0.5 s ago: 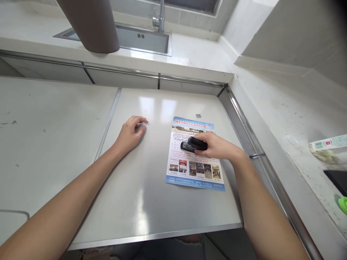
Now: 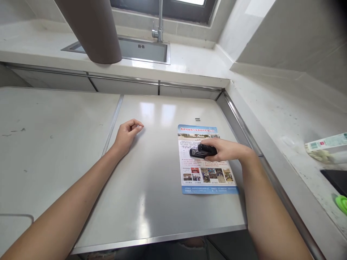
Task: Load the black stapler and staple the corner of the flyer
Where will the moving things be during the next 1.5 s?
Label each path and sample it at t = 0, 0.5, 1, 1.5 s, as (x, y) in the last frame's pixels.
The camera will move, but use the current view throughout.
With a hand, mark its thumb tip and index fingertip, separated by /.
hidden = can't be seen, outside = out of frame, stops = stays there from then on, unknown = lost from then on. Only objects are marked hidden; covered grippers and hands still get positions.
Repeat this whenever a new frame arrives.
black stapler: (203, 152) (205, 152) (205, 152) (143, 153)
blue and white printed flyer: (205, 160) (203, 159) (203, 159) (143, 163)
left hand: (142, 128)/(142, 128) (120, 122)/(116, 123) (115, 120)/(112, 124) (93, 116)/(91, 122)
right hand: (207, 159)/(207, 154) (204, 126)/(205, 128) (196, 128)/(191, 120) (140, 129)/(135, 121)

